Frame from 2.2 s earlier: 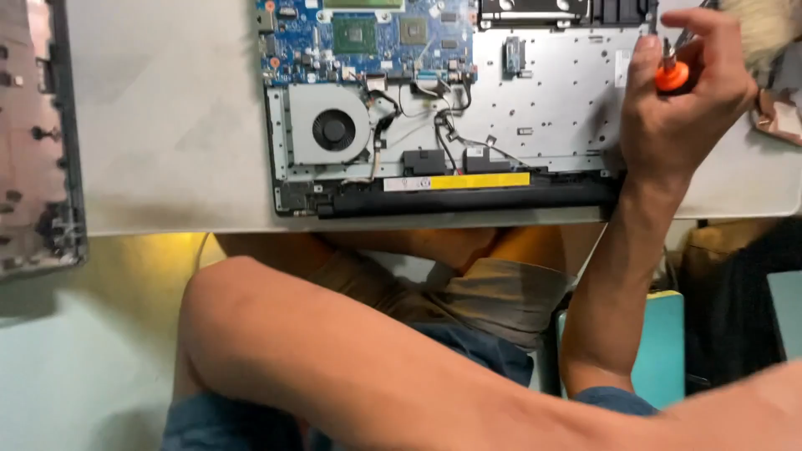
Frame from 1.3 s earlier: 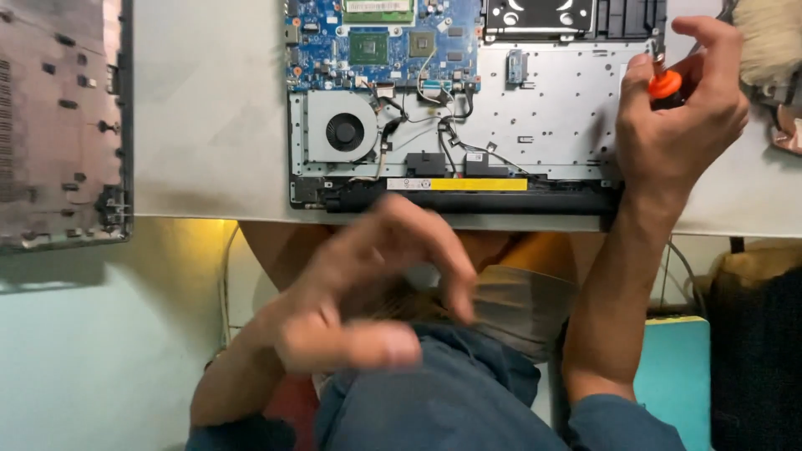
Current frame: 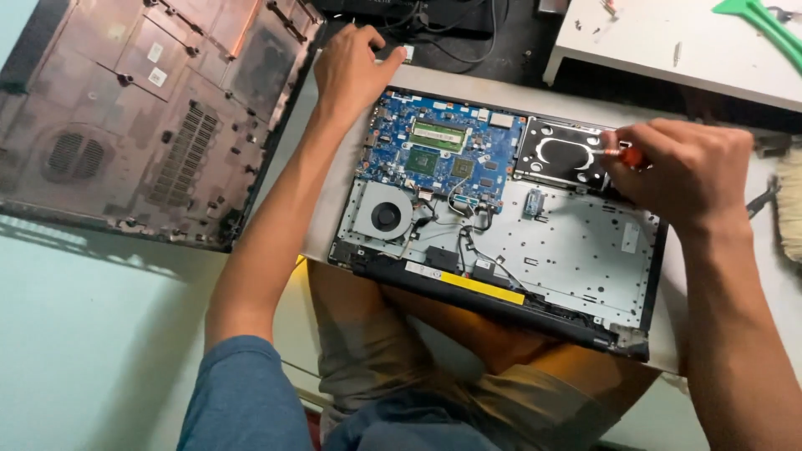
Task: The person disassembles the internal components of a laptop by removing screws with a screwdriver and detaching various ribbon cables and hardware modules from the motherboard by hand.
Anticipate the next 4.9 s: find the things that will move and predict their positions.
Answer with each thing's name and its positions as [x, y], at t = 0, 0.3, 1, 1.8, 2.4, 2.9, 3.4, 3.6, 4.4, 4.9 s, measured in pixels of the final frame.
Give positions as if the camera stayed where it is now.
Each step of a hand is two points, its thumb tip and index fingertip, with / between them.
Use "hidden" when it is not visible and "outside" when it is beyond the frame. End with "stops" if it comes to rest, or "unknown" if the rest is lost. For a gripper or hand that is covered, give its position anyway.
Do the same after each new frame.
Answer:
orange-handled screwdriver: [629, 157] [692, 150] outside outside outside outside outside outside outside outside
small wireless card: [406, 53] [416, 48] [626, 11] [642, 19] [642, 19] hidden hidden hidden hidden hidden
left hand: [401, 52]/[379, 48] [411, 51]/[407, 49] [611, 22]/[593, 32] [607, 1]/[588, 10] [550, 162]/[542, 145] [421, 93]/[408, 99] [432, 81]/[425, 97] [439, 90]/[431, 101] [417, 82]/[412, 88] [394, 67]/[393, 78]
right hand: [604, 130]/[633, 156] [672, 110]/[673, 144] outside outside outside unknown

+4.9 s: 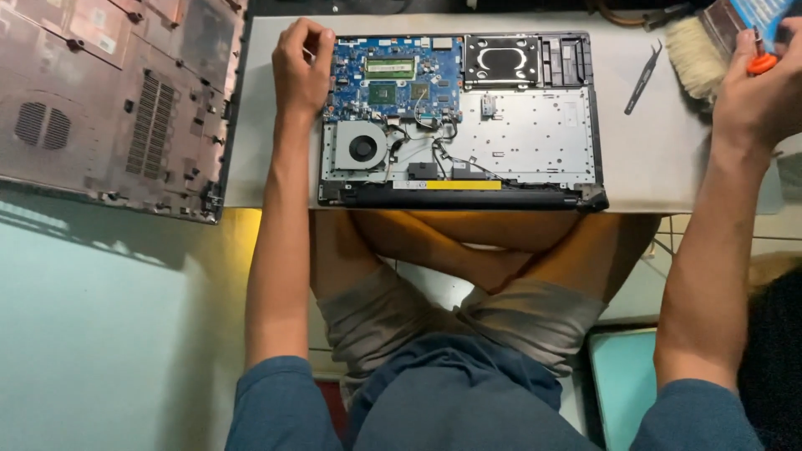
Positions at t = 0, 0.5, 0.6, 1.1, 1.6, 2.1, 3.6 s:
orange-handled screwdriver: [761, 61] [748, 84] [756, 88] [744, 89] [764, 90] [768, 86] [756, 110]
left hand: [328, 32]/[329, 45] [298, 18]/[313, 29] [299, 18]/[313, 30] [302, 12]/[314, 29] [318, 12]/[327, 33] [326, 16]/[330, 27] [390, 34]/[381, 43]
right hand: [752, 28]/[783, 22] [734, 49]/[751, 67] [740, 51]/[750, 82] [743, 61]/[784, 39] [760, 62]/[793, 39] [758, 64]/[792, 37] [738, 78]/[729, 88]

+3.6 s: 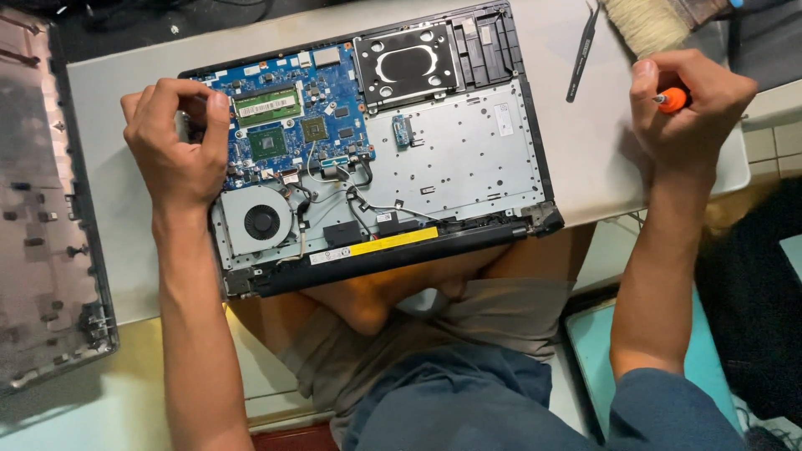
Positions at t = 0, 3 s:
left hand: [219, 93]/[215, 102] [270, 168]/[259, 139]
right hand: [647, 64]/[641, 71] [619, 178]/[636, 149]

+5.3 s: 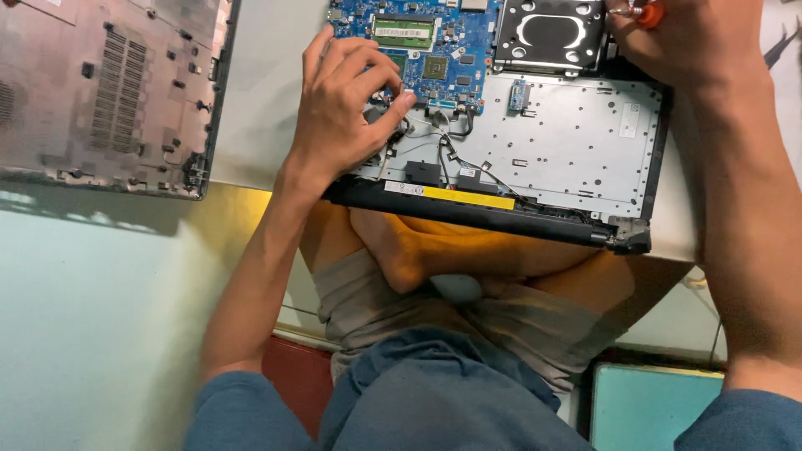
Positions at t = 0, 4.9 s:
opened laptop with blue motherboard: [489, 110] [437, 100]
left hand: [412, 95]/[393, 95] [349, 45]/[293, 26]

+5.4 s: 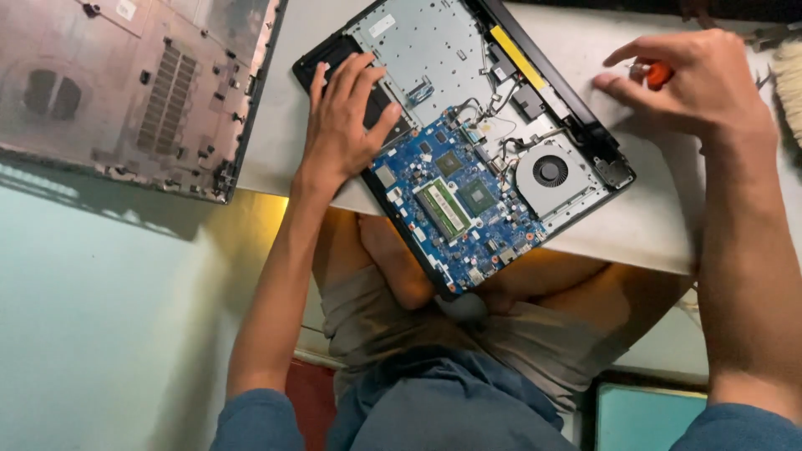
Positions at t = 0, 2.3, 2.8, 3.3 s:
orange-handled screwdriver: [658, 74] hidden hidden [695, 56]
opened laptop with blue motherboard: [461, 132] [531, 130] [524, 129] [524, 129]
left hand: [395, 107]/[385, 78] [478, 219]/[485, 149] [480, 220]/[495, 152] [476, 209]/[464, 170]

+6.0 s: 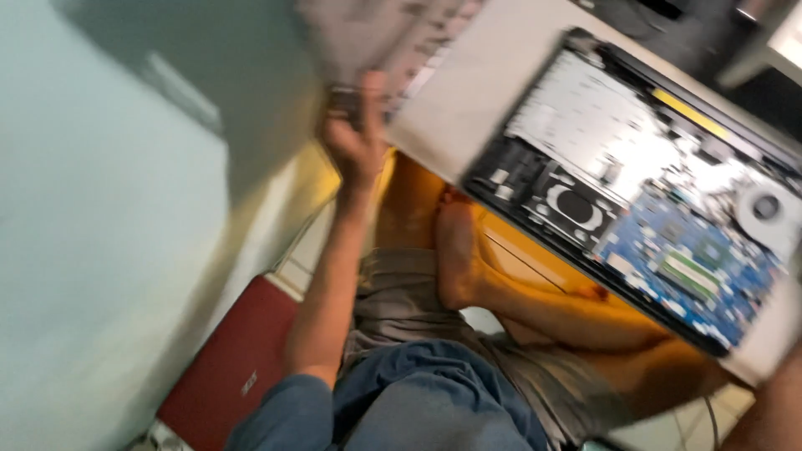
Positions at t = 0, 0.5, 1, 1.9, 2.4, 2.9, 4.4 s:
orange-handled screwdriver: hidden outside outside outside outside [785, 151] hidden
small wireless card: hidden hidden hidden hidden hidden [761, 103] [702, 114]
laptop bottom cover: [376, 44] outside outside stops
left hand: [371, 81]/[373, 98] [305, 59]/[269, 51] [560, 132]/[569, 117] [724, 88]/[721, 86] [717, 86]/[711, 86] [732, 99]/[740, 84] [692, 111]/[694, 108]

